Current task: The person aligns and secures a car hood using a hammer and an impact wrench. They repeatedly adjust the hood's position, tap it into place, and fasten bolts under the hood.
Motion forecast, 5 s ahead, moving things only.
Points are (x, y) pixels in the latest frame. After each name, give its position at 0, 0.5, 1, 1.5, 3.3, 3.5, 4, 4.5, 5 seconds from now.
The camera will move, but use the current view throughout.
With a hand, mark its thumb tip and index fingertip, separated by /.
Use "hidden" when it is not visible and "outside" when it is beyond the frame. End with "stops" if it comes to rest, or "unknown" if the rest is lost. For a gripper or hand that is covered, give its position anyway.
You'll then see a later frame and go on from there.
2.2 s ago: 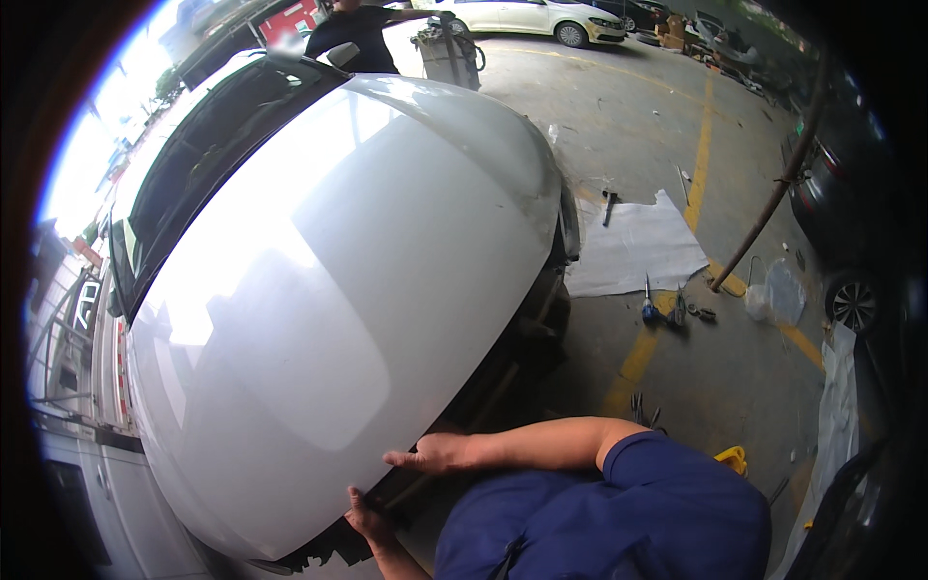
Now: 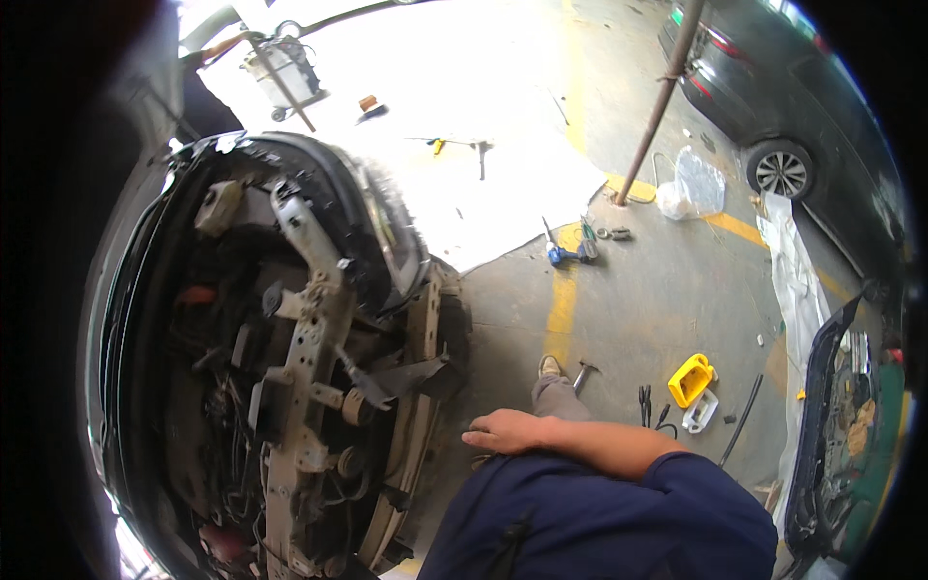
blue cordless impact wrench: (567, 254) (567, 254) (567, 254) (558, 272) (601, 253) (598, 254) (598, 257) (593, 254) (612, 224)
steel extension bar: (550, 236) (550, 236) (550, 236) (535, 237) (572, 220) (567, 224) (573, 226) (564, 224) (561, 199)
dark metal socket: (545, 222) (545, 222) (545, 222) (532, 223) (562, 210) (555, 216) (564, 214) (553, 214) (540, 189)
right hand: (465, 439)/(474, 436) (567, 292)/(570, 308) (650, 292)/(650, 291) (609, 269)/(612, 267) (591, 265)/(593, 255) (590, 266)/(592, 257) (590, 267)/(592, 261) (592, 268)/(600, 257) (606, 233)/(602, 227)

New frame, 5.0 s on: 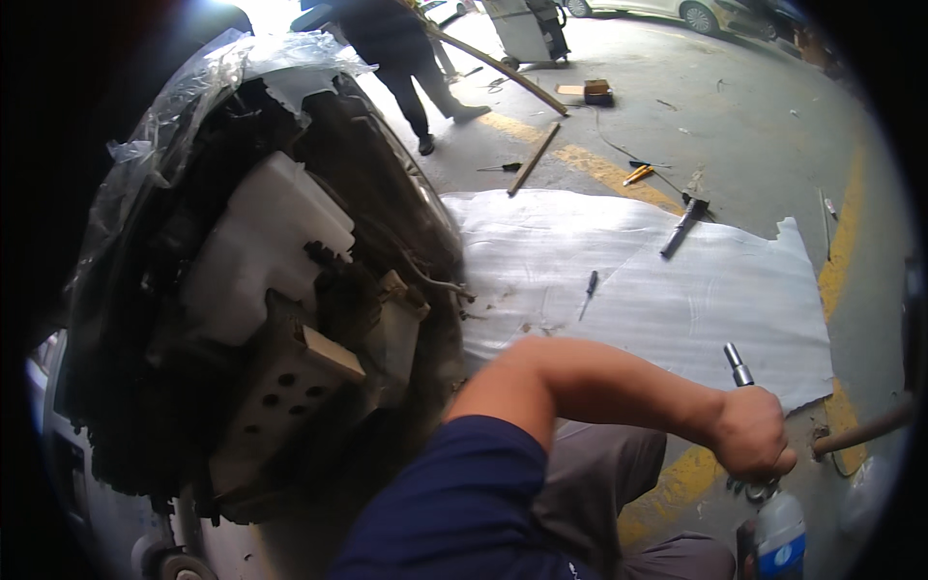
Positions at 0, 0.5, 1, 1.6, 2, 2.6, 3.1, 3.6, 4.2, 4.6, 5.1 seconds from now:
blue cordless impact wrench: (776, 541) outside outside outside outside (747, 570) (748, 566) (732, 565) (746, 567) stops
steel extension bar: (753, 420) (713, 485) (716, 499) (705, 506) (719, 485) (701, 466) (696, 467) (700, 470) (704, 483) (718, 456) (719, 462)
dark metal socket: (734, 357) (701, 390) (708, 396) (717, 403) (722, 407) (657, 410) hidden hidden hidden (700, 396) (703, 403)
left hand: (763, 472)/(758, 453) (713, 525)/(715, 508) (710, 523)/(731, 504) (707, 525)/(719, 514) (722, 503)/(740, 496) (711, 504)/(720, 479) (699, 493)/(707, 468) (720, 489)/(725, 476) (715, 501)/(726, 488) (726, 468)/(740, 462) (731, 469)/(739, 465)
right hand: (751, 544)/(759, 526) outside outside/(756, 575) outside outside/(737, 577) outside/(723, 564) outside outside/(711, 578) outside outside/(717, 579) outside/(721, 569)

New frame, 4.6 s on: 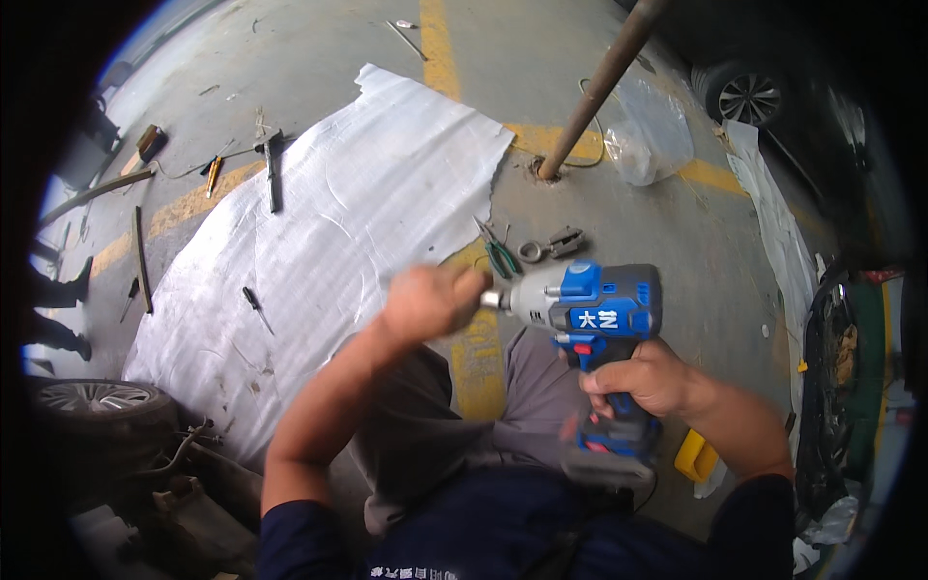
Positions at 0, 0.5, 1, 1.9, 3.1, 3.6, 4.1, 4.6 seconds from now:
blue cordless impact wrench: (594, 322) (593, 326) (593, 323) (603, 328) (598, 375) (613, 392) (609, 390) (462, 399)
steel extension bar: (458, 294) (464, 296) (463, 304) (474, 307) (495, 336) (499, 322) (500, 335) (475, 284)
dark metal socket: (389, 280) (397, 282) (395, 295) (395, 299) hidden (431, 280) (456, 259) (484, 236)
left hand: (474, 295)/(478, 280) (478, 291)/(480, 283) (482, 302)/(482, 292) (496, 319)/(487, 305) (517, 352)/(505, 337) (512, 331)/(501, 321) (520, 353)/(512, 335) (418, 314)/(466, 326)
right hand: (588, 381)/(580, 371) (581, 379)/(572, 359) (586, 376)/(571, 357) (599, 381)/(571, 358) (585, 423)/(576, 400) (593, 440)/(586, 415) (585, 449)/(586, 423) (496, 453)/(516, 374)

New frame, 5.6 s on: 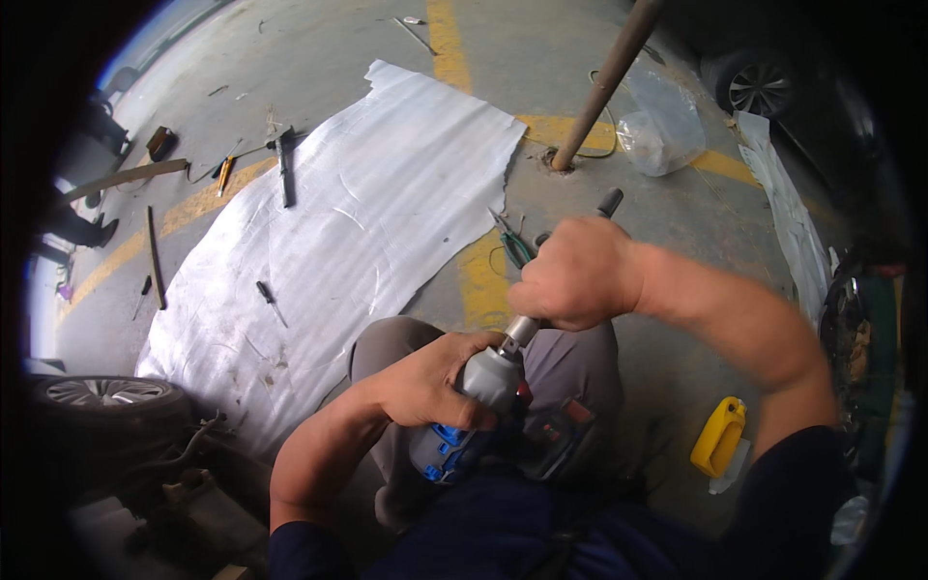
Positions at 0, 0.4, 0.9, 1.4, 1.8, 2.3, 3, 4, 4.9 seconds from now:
blue cordless impact wrench: (478, 413) (478, 390) (452, 384) (466, 385) (497, 390) (518, 391) (531, 331) (388, 249) (445, 244)
green-handled pliers: (512, 241) (512, 241) (512, 241) (512, 241) (512, 241) (512, 241) (512, 241) (502, 247) (582, 233)
steel extension bar: (544, 297) (547, 282) (493, 273) (530, 289) (582, 312) (590, 312) (609, 289) (461, 194) (509, 203)
dark metal socket: (610, 203) (637, 170) (694, 262) hidden hidden hidden hidden hidden hidden
left hand: (493, 426)/(522, 377) (505, 382)/(491, 329) (457, 371)/(457, 329) (491, 370)/(483, 336) (528, 384)/(518, 334) (539, 396)/(528, 345) (527, 370)/(497, 353) (424, 293)/(424, 291) (472, 285)/(465, 283)
right hand: (532, 308)/(547, 297) (558, 285)/(564, 285) (669, 258)/(688, 268) (549, 273)/(556, 268) (595, 297)/(605, 294) (617, 294)/(628, 287) (622, 291)/(632, 283) (515, 277)/(526, 251) (565, 275)/(596, 248)

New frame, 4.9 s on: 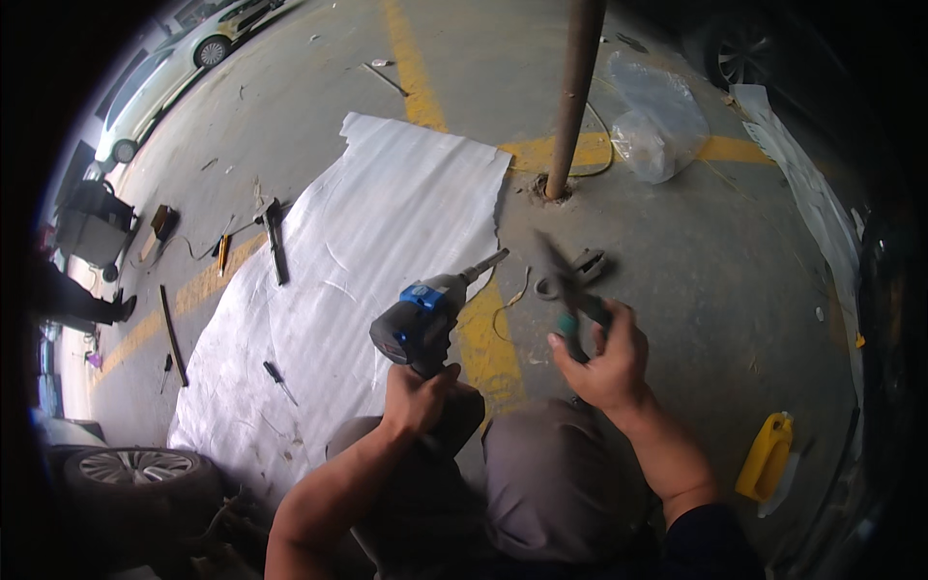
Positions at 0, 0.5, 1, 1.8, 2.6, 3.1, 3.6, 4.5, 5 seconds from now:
blue cordless impact wrench: (420, 326) (409, 329) (402, 327) (379, 371) (351, 351) (328, 341) (372, 360) (398, 507) hidden
green-handled pliers: (570, 293) (528, 302) (595, 318) (558, 369) (586, 376) stops
steel extension bar: (486, 265) (467, 274) (467, 265) hidden hidden hidden hidden hidden hidden
left hand: (455, 369)/(450, 365) (440, 369)/(437, 377) (444, 371)/(439, 374) (422, 396)/(426, 394) (395, 385)/(403, 382) (366, 367)/(378, 350) (410, 391)/(414, 354) (477, 552)/(473, 491) unknown
right hand: (556, 347)/(590, 309) (552, 345)/(567, 312) (546, 341)/(580, 310) (566, 400)/(586, 380) (676, 487)/(693, 488) (607, 540)/(611, 544) (598, 447)/(621, 434) unknown

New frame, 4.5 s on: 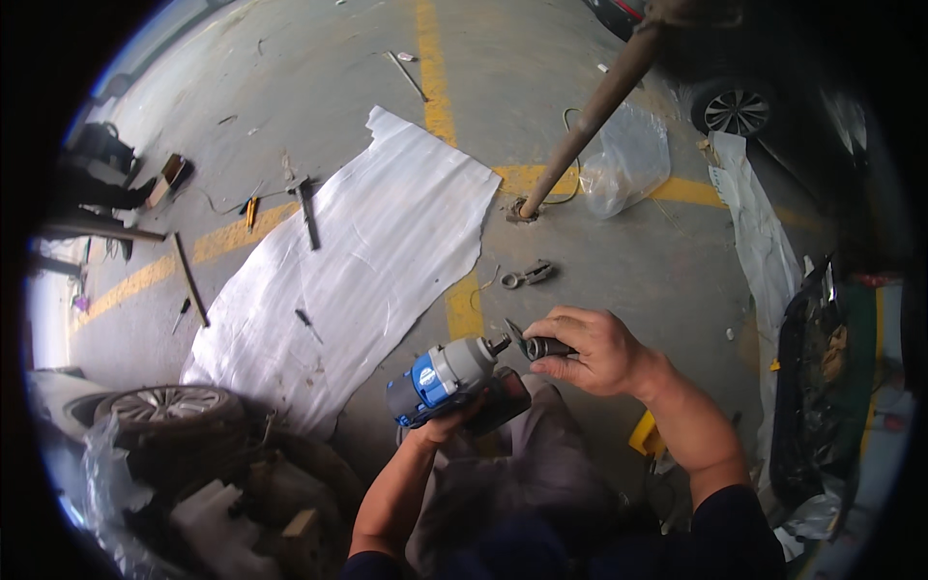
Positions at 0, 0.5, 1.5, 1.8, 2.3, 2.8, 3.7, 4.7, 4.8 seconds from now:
blue cordless impact wrench: (445, 383) (475, 578) outside outside outside outside outside outside outside
left hand: (475, 401)/(474, 377) outside/(555, 561) outside outside outside outside outside outside outside
right hand: (537, 361)/(535, 328) outside/(746, 523) unknown

